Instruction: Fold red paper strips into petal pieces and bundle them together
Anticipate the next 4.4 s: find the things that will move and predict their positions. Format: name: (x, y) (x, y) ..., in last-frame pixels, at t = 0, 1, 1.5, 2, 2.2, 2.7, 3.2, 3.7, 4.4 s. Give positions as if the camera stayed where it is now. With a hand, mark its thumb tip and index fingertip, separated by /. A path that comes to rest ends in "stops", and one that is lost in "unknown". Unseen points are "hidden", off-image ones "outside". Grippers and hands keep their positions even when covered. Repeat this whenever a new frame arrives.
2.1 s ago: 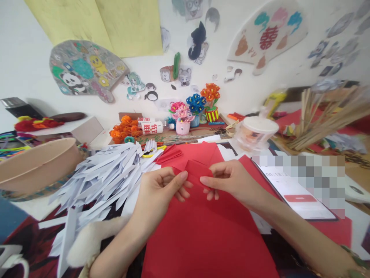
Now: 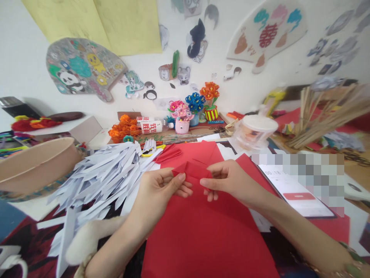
red paper strip: (194, 172) (200, 179) (200, 179) (198, 177) (197, 177) (195, 185) (189, 179) stops
left hand: (191, 174)/(188, 186) (200, 184)/(196, 195) (201, 185)/(197, 198) (195, 180)/(190, 199) (195, 179)/(187, 198) (190, 182)/(188, 178) (181, 176)/(180, 175) (179, 177)/(181, 177) (177, 176)/(182, 177)
right hand: (198, 186)/(207, 192) (197, 191)/(207, 197) (198, 195)/(214, 197) (198, 191)/(207, 194) (201, 196)/(207, 192) (197, 200)/(190, 179) (196, 178)/(198, 178) (194, 179)/(194, 174) (199, 171)/(192, 177)

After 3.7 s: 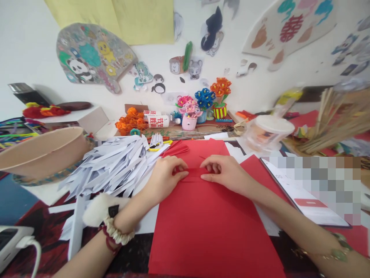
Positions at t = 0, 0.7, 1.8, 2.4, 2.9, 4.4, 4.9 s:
left hand: (186, 173)/(187, 173) (184, 172)/(189, 174) (192, 176)/(193, 173) (193, 181)/(192, 179) (193, 179)/(192, 177) (183, 177)/(181, 181) (190, 176)/(186, 172)
right hand: (201, 176)/(200, 171) (206, 169)/(199, 174) (205, 175)/(198, 172) (205, 174)/(204, 177) (206, 174)/(199, 174) (216, 173)/(203, 177) (204, 173)/(203, 177)

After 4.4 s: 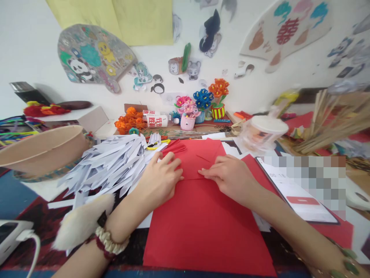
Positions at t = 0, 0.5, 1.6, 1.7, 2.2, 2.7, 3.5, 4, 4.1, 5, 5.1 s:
red paper strip: (191, 175) (193, 173) (195, 174) (194, 175) (195, 172) (195, 177) (176, 151) hidden hidden hidden hidden
red paper strip: (205, 151) (205, 151) (205, 151) (205, 151) (205, 151) (205, 151) (205, 151) (205, 151) (205, 151) (210, 145) (211, 144)
left hand: (179, 175)/(178, 179) (187, 174)/(183, 171) (180, 178)/(180, 185) (179, 181)/(179, 186) (184, 176)/(182, 181) (191, 178)/(192, 183) (170, 156)/(175, 161) (187, 149)/(187, 150) (204, 152)/(198, 150) (205, 155)/(201, 148) (204, 154)/(200, 147)
right hand: (212, 172)/(199, 175) (201, 171)/(200, 175) (209, 174)/(206, 181) (210, 175)/(206, 181) (202, 171)/(202, 177) (203, 175)/(200, 181) (208, 159)/(203, 163) (225, 149)/(219, 149) (227, 149)/(221, 148) stops

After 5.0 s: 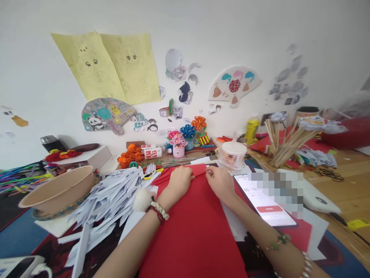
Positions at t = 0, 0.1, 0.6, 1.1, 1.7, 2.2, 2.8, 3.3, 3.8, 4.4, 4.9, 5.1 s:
red paper strip: (198, 170) (198, 169) (198, 172) (178, 171) (178, 173) (181, 177) (179, 183) (176, 199) (176, 204) (180, 207) (182, 204) (184, 203)
left hand: (194, 180)/(191, 174) (193, 178)/(190, 172) (194, 167)/(190, 170) (173, 177)/(173, 178) (167, 189)/(179, 175) (174, 183)/(176, 182) (181, 190)/(181, 198) (172, 183)/(174, 185) (171, 182)/(173, 187) (174, 185)/(174, 196) (178, 188)/(175, 203) (179, 191)/(175, 205)
right hand: (210, 173)/(206, 172) (210, 172)/(206, 170) (209, 174)/(204, 167) (175, 176)/(181, 184) (178, 179)/(178, 179) (180, 172)/(182, 184) (179, 174)/(185, 184) (175, 185)/(180, 195) (174, 189)/(179, 200) (177, 189)/(184, 199) (179, 185)/(184, 195) (179, 184)/(184, 193)

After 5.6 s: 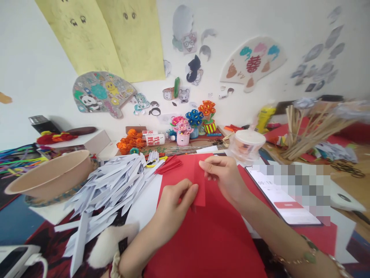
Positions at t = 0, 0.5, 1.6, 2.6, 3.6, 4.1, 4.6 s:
red paper strip: (199, 184) (197, 179) (194, 180) (200, 198) (178, 174) (190, 176) (189, 176)
left hand: (198, 186)/(190, 206) (191, 178)/(190, 195) (188, 186)/(187, 195) (188, 178)/(184, 191) (166, 165)/(165, 173) (189, 189)/(187, 178) (188, 181)/(191, 183)
right hand: (199, 163)/(206, 174) (199, 160)/(206, 171) (195, 163)/(202, 172) (187, 183)/(198, 190) (187, 168)/(187, 173) (189, 167)/(191, 172) (188, 174)/(194, 179)

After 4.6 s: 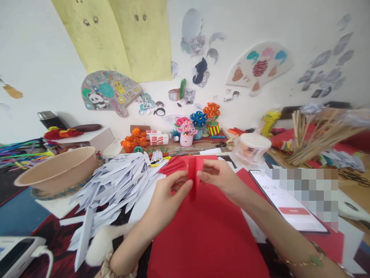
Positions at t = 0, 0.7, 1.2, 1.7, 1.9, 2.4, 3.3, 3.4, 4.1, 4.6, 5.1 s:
red paper strip: (194, 176) (192, 192) (192, 193) (198, 193) (200, 197) (197, 196) (197, 194) (197, 194) (199, 193) (193, 168) (201, 163)
left hand: (193, 181)/(195, 183) (182, 173)/(183, 173) (179, 179)/(188, 172) (187, 174)/(189, 173) (188, 174)/(187, 176) (187, 172)/(186, 177) (181, 168)/(184, 177) (184, 170)/(185, 178) (187, 174)/(180, 192) (185, 170)/(177, 177) (192, 175)/(186, 189)
right hand: (194, 174)/(199, 179) (188, 177)/(206, 187) (190, 174)/(202, 188) (193, 174)/(213, 182) (192, 178)/(212, 185) (187, 183)/(200, 191) (188, 182)/(206, 192) (188, 182)/(213, 189) (191, 179)/(208, 189) (195, 169)/(195, 161) (191, 172)/(199, 186)

